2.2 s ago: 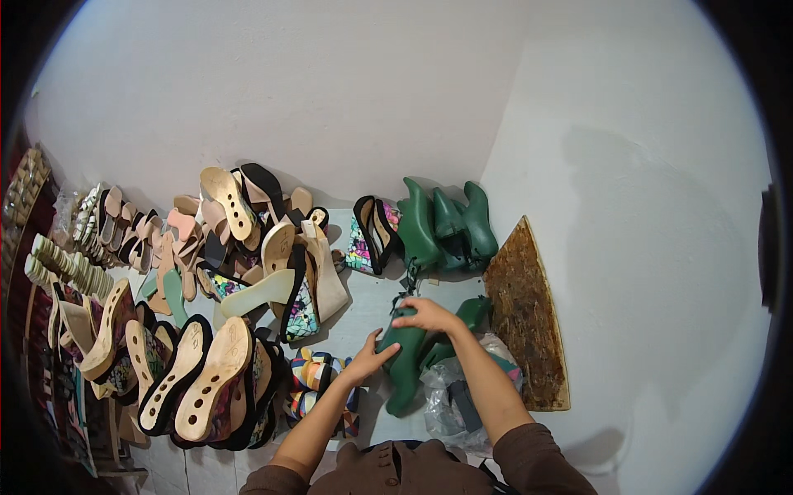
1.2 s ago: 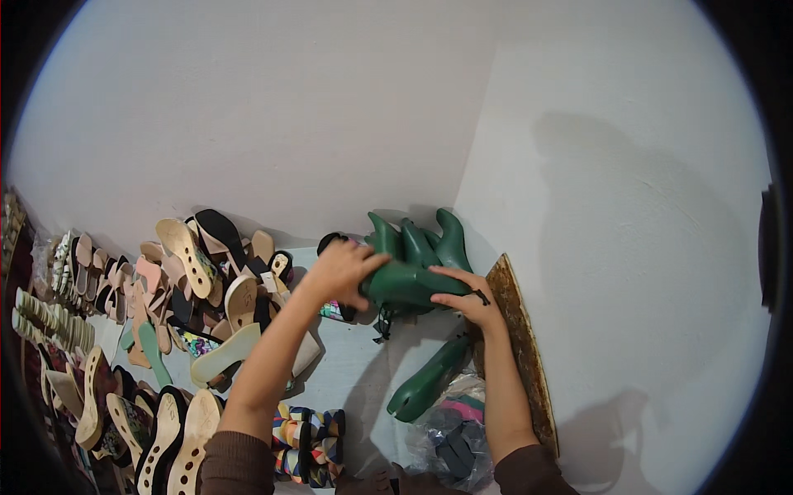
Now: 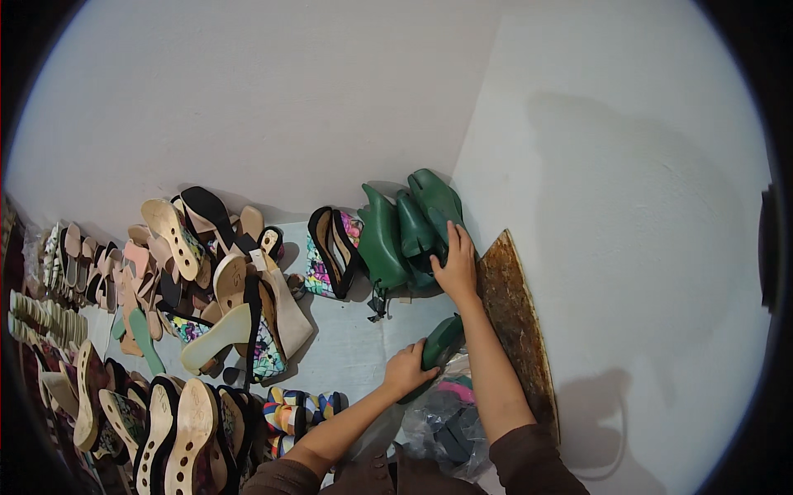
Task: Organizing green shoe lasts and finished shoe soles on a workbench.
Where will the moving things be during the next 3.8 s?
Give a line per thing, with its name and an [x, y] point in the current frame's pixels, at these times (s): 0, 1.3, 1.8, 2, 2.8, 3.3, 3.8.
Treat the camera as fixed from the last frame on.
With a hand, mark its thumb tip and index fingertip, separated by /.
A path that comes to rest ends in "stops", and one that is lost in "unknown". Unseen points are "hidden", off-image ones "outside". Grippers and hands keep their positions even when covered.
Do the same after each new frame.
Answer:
green shoe last: [437, 348] [445, 179] [461, 193] [469, 193] [465, 200] stops
clear plastic bag of straps: [446, 421] [446, 421] [446, 421] [446, 421] [451, 420] [459, 411] [461, 408]
left hand: [437, 371]/[423, 339] [461, 205]/[425, 182] [444, 240]/[443, 223] [415, 265]/[415, 248] [435, 439]/[421, 397] [426, 472]/[451, 424] [423, 424]/[440, 408]
right hand: [438, 254]/[455, 222] [454, 254]/[454, 226] [461, 245]/[467, 224] [465, 241]/[472, 221] [450, 385]/[452, 353] [461, 452]/[493, 422] [417, 473]/[428, 438]

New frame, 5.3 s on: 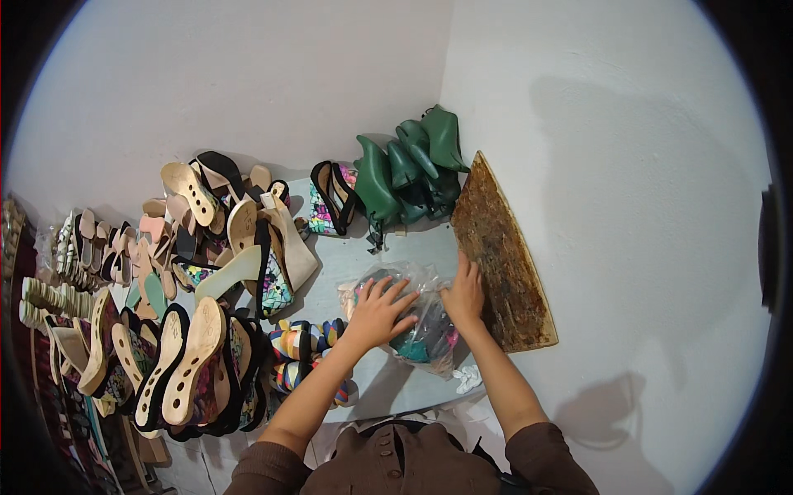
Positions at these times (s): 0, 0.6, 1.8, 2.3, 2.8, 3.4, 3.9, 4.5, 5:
clear plastic bag of straps: [413, 316] [403, 318] [416, 257] [407, 246] [423, 259] [416, 259] [416, 247] stops
left hand: [414, 318]/[415, 292] [377, 309]/[365, 292] [387, 282]/[369, 263] [399, 278]/[365, 243] [421, 259]/[406, 226] [426, 242]/[402, 224] [418, 281]/[419, 250] [398, 301]/[394, 270] [335, 385]/[318, 370]
right hand: [445, 287]/[466, 254] [414, 342]/[440, 294] [441, 273]/[442, 230] [438, 252]/[423, 224] [442, 251]/[425, 229] [438, 230]/[444, 226] [437, 256]/[443, 239] [432, 268]/[436, 248] [361, 363]/[355, 337]

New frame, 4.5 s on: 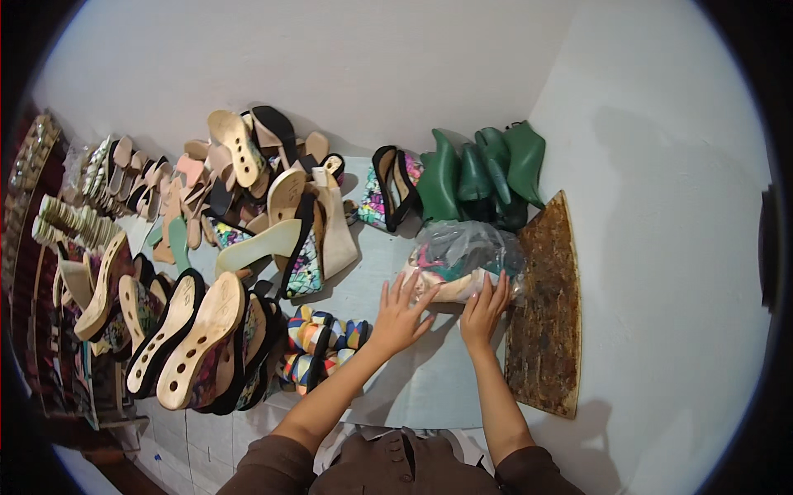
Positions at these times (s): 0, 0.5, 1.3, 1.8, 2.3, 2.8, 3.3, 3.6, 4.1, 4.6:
left hand: [430, 319]/[436, 287] [341, 385]/[328, 368] [350, 408]/[292, 377] [317, 403]/[284, 376] [305, 402]/[286, 379] [298, 388]/[292, 372] [301, 391]/[284, 374] [305, 355]/[289, 330] [307, 358]/[286, 335] [295, 386]/[291, 374]
right hand: [474, 294]/[485, 274] [374, 369]/[375, 342] [362, 326]/[362, 307] [369, 350]/[384, 326] [358, 363]/[378, 339] [364, 354]/[380, 330] [367, 379]/[385, 353] [364, 375]/[387, 349] [362, 362]/[377, 338] [358, 392]/[379, 370]

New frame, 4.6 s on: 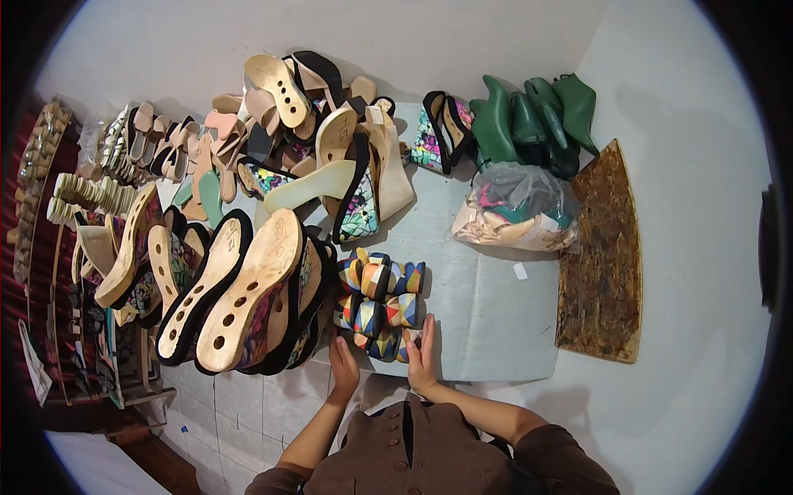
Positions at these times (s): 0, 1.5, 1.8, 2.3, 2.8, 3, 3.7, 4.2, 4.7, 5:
row of geometric-patterned heels: [384, 346] [419, 339] [456, 332] [504, 328] [507, 331] [506, 331] [511, 327] [528, 295] [530, 266] [526, 270]
geometric-patterned block heel: hidden [379, 312] [404, 315] [458, 311] [455, 320] [455, 320] [450, 320] stops
left hand: [341, 341]/[335, 329] [404, 340]/[367, 311] [438, 347]/[392, 318] [481, 347]/[444, 311] [441, 345]/[438, 327] [446, 351]/[439, 332] [445, 353]/[453, 337] [443, 343]/[454, 330] stops
right hand: [410, 344]/[432, 318] [410, 344]/[456, 320] [451, 344]/[497, 315] [493, 338]/[538, 314] [505, 337]/[542, 318] [504, 337]/[542, 319] [480, 339]/[527, 320] [497, 300]/[537, 289] [498, 270]/[537, 257] [504, 284]/[543, 273]

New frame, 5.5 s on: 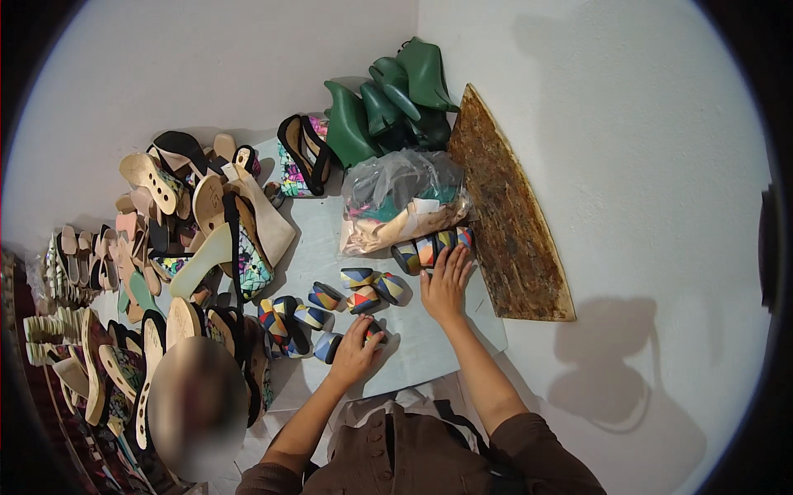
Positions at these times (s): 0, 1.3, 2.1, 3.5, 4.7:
geometric-patterned block heel: [370, 329] [466, 279] [430, 319] [479, 289] [475, 275]
geometric-patterned block heel: [327, 346] [327, 346] [379, 350] [466, 286] [466, 307]
geometric-patterned block heel: [363, 298] [363, 298] [363, 298] [363, 298] [378, 323]
left hand: [379, 351]/[383, 333] [379, 344]/[381, 322] [378, 359]/[386, 338] [460, 308]/[462, 279] [387, 341]/[384, 316]
right hand: [424, 273]/[448, 248] [462, 294]/[474, 279] [433, 319]/[435, 306] [469, 317]/[490, 296] [456, 319]/[464, 300]

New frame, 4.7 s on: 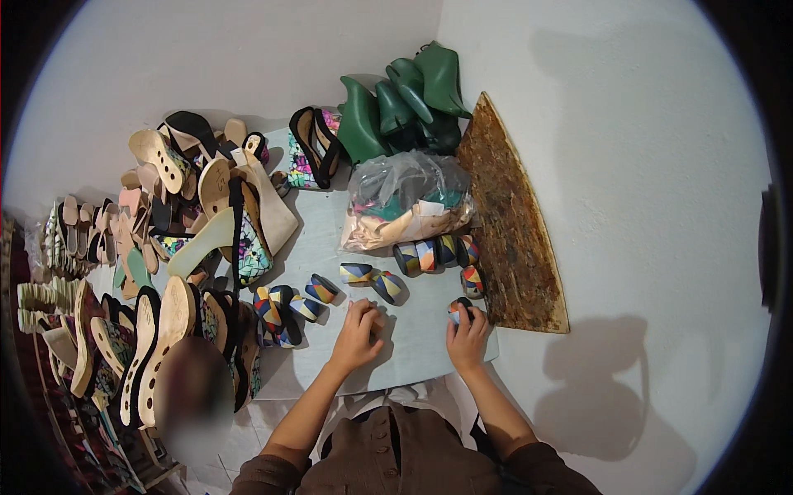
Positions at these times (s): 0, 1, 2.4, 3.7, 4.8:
geometric-patterned block heel: [460, 311] [449, 290] [453, 284] stops
geometric-patterned block heel: [370, 321] [377, 321] [368, 321] [407, 308] [420, 291]
geometric-patterned block heel: [388, 286] [388, 286] [388, 291] [423, 305] [438, 287]
left hand: [379, 338]/[378, 313] [385, 337]/[386, 317] [381, 335]/[358, 302] [410, 326]/[406, 290] [334, 300]/[313, 272]
right hand: [448, 323]/[458, 304] [447, 305]/[447, 300] [384, 304]/[396, 278] [423, 311]/[437, 296] [360, 282]/[354, 260]

